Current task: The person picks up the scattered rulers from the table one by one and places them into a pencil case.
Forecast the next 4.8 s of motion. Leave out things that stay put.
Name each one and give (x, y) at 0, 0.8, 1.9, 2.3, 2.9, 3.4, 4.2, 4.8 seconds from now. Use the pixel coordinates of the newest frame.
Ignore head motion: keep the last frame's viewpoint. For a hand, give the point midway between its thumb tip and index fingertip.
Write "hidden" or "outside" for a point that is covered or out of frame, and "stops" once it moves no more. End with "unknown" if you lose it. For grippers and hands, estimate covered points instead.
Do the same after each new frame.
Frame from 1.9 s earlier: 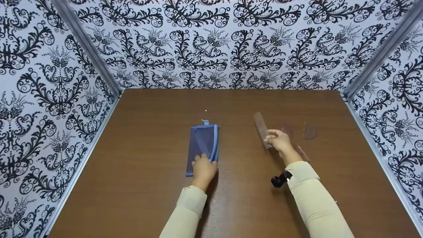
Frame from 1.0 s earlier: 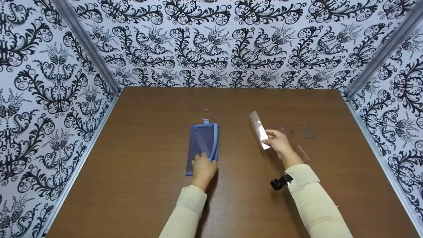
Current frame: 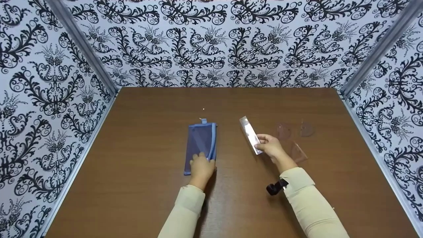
clear straight ruler: (251, 135) (243, 142) (229, 146) (227, 147) (223, 149) (219, 150) (213, 149) (209, 147)
right hand: (256, 144) (249, 150) (235, 155) (233, 156) (228, 156) (224, 157) (220, 155) (217, 153)

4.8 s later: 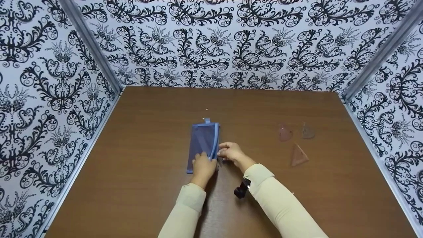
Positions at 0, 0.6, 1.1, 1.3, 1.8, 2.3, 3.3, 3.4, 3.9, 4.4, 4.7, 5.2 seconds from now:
right hand: (219, 153) (218, 151) (219, 151) (219, 150) (220, 152) (220, 152) (219, 152) (220, 151) (220, 149) (223, 147) (224, 144) (227, 143)

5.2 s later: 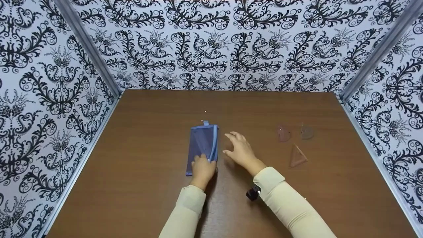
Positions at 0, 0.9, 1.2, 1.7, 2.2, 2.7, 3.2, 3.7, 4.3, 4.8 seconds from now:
right hand: (226, 144) (236, 142) (240, 142) (250, 139) (259, 139) (269, 139) (278, 141) (284, 142) (291, 145) (296, 148)

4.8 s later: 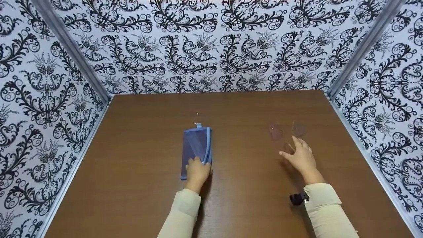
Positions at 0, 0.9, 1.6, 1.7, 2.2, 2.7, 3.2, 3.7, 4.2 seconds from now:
right hand: (288, 146) (293, 151) (292, 155) (292, 155) (292, 156) (292, 157) (292, 156) stops

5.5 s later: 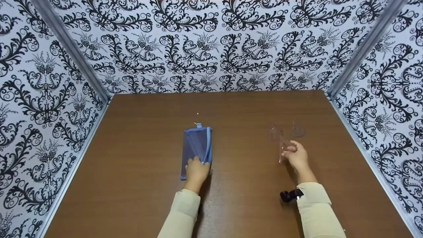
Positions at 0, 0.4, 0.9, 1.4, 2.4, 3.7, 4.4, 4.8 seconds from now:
translucent orange triangle ruler: (285, 149) (283, 149) (278, 148) (269, 145) (255, 145) (237, 145) (227, 144) (222, 146)
right hand: (288, 150) (286, 149) (281, 148) (273, 146) (257, 145) (240, 144) (230, 144) (225, 146)

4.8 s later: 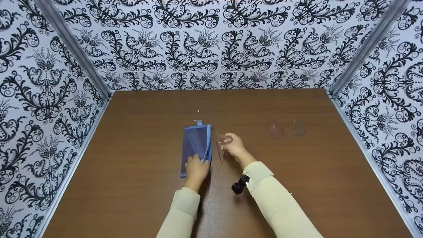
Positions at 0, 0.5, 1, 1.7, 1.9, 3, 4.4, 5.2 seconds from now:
translucent orange triangle ruler: (222, 144) (217, 147) (212, 146) (208, 146) (208, 146) (205, 146) hidden hidden
right hand: (225, 144) (218, 146) (215, 146) (212, 148) (211, 148) (208, 148) (212, 148) (213, 147)

